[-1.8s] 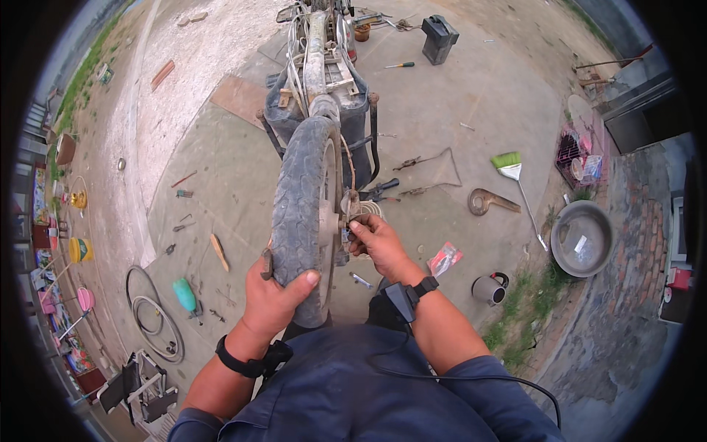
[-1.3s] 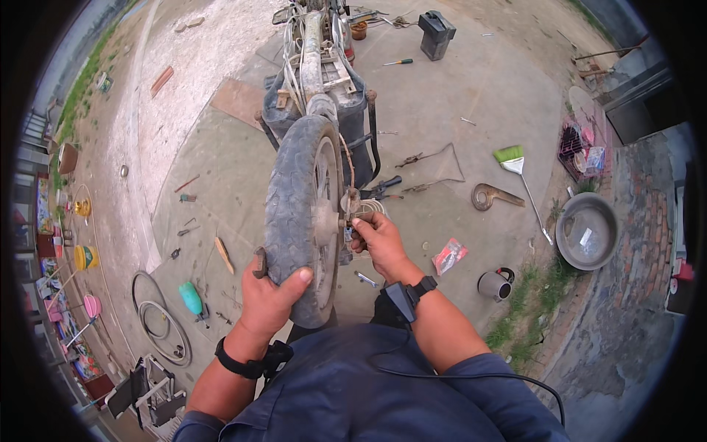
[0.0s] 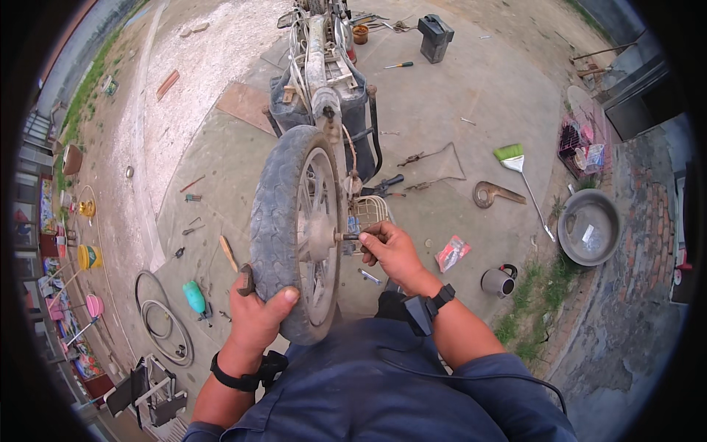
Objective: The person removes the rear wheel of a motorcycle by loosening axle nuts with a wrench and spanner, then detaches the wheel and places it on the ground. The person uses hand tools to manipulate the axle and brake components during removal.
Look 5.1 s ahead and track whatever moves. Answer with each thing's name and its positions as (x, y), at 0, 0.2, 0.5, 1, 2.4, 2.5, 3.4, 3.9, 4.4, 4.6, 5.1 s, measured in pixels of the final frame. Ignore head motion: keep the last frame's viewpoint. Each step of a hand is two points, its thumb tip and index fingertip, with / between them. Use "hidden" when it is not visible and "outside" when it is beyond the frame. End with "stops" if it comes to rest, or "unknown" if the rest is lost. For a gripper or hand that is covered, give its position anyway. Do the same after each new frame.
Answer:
motorcycle wheel with tire: (298, 233) (289, 240) (284, 252) (295, 254) (295, 255) (295, 256) (284, 294) (264, 281) (270, 278) (277, 265) (258, 230)
long dark axle bolt: (349, 236) (343, 246) (336, 266) (331, 272) (367, 275) (374, 273) (404, 262) (396, 274) (392, 293) (387, 300) (380, 307)
small metal spacer sleeve: (246, 281) (233, 288) (218, 294) (234, 295) (233, 295) (233, 298) (232, 311) (246, 288) hidden hidden hidden
left hand: (293, 291)/(279, 259) (277, 302)/(264, 264) (261, 321)/(251, 271) (274, 321)/(270, 279) (271, 317)/(267, 280) (270, 322)/(267, 285) (239, 336)/(247, 306) (248, 306)/(249, 288) (262, 294)/(260, 282) (263, 280)/(258, 271) (253, 233)/(245, 234)
right hand: (362, 236)/(362, 236) (355, 247)/(355, 247) (344, 270)/(347, 269) (330, 273)/(331, 273) (389, 281)/(388, 279) (396, 279)/(395, 278) (421, 269)/(422, 269) (413, 281)/(412, 282) (406, 299)/(405, 300) (399, 304)/(400, 306) (391, 310)/(391, 311)

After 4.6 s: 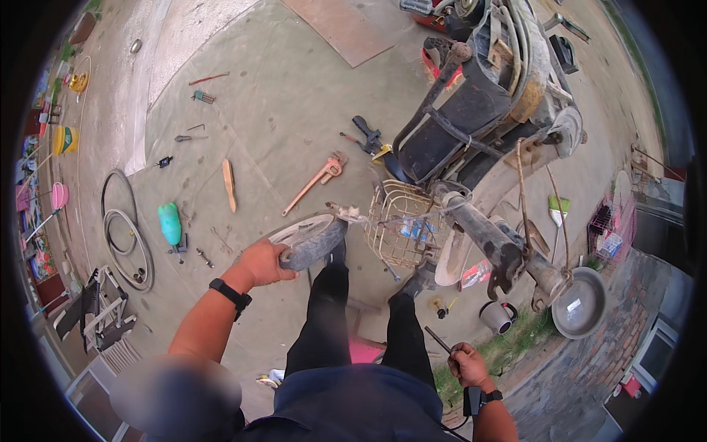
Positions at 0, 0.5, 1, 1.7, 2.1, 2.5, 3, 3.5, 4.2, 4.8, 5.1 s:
motorcycle wheel with tire: (304, 240) (285, 177) (296, 153) stops
long dark axle bolt: (440, 341) (425, 341) (422, 338) (403, 330) (420, 363) (453, 405) (478, 422) (465, 423) (452, 428) (447, 420) (444, 418)
small metal spacer sleeve: hidden hidden (289, 221) (276, 288) hidden hidden hidden hidden hidden hidden hidden
left hand: (294, 276)/(285, 255) (289, 191)/(273, 186) (295, 227)/(297, 227) (285, 288)/(280, 281) (399, 371)/(403, 356) (414, 420)/(422, 403) outside/(441, 426) outside/(479, 413) outside/(447, 427) outside/(391, 427) outside/(369, 423)
right hand: (453, 352)/(452, 354) (438, 350)/(437, 351) (436, 346)/(435, 347) (424, 336)/(420, 334) (450, 364)/(444, 358) (497, 400)/(484, 381) (513, 418)/(511, 390) (511, 413)/(502, 394) (500, 420)/(486, 397) (498, 408)/(488, 389) (498, 404)/(490, 384)

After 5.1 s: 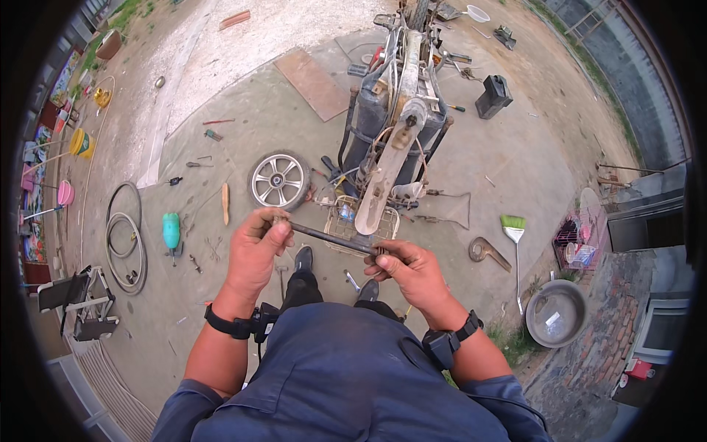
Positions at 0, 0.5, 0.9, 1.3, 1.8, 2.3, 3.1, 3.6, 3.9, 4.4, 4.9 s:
long dark axle bolt: (329, 239) (353, 250) (357, 244) (362, 244) (370, 250) (338, 255) (250, 253) (251, 251) (252, 249) (271, 247) (253, 221)
left hand: (277, 219)/(279, 212) (309, 242)/(315, 253) (307, 233)/(318, 259) (313, 237)/(323, 259) (323, 245)/(330, 259) (295, 254)/(303, 259) (264, 253)/(269, 253) (263, 249)/(267, 250) (260, 246)/(265, 248) (240, 257)/(244, 257) (225, 292)/(224, 300)
right hand: (382, 254)/(375, 244) (393, 257)/(390, 241) (395, 253)/(392, 235) (398, 252)/(395, 233) (388, 260)/(387, 240) (372, 256)/(371, 252) (273, 251)/(274, 261) (272, 248)/(271, 256) (271, 248)/(272, 255) (285, 242)/(288, 249) (266, 216)/(271, 222)

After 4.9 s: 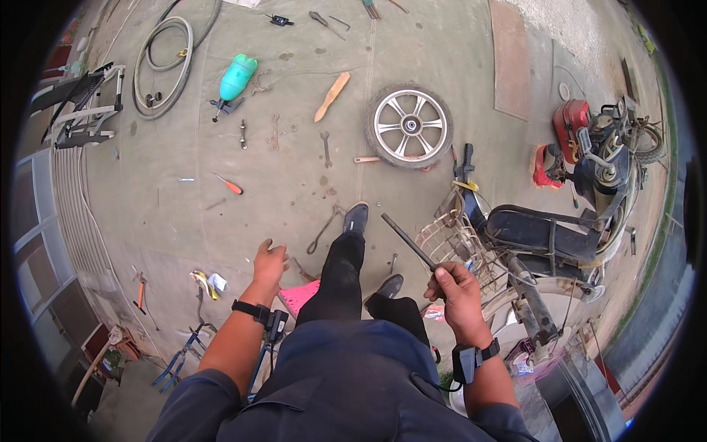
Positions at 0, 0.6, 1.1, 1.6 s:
long dark axle bolt: (411, 244) (385, 257) (205, 284) (113, 264)
left hand: (283, 245)/(271, 241) (238, 303)/(238, 296) (165, 281)/(184, 272) (113, 285)/(117, 282)
right hand: (440, 270)/(434, 271) (437, 285)/(428, 280) (240, 295)/(252, 290) (80, 216)/(98, 203)

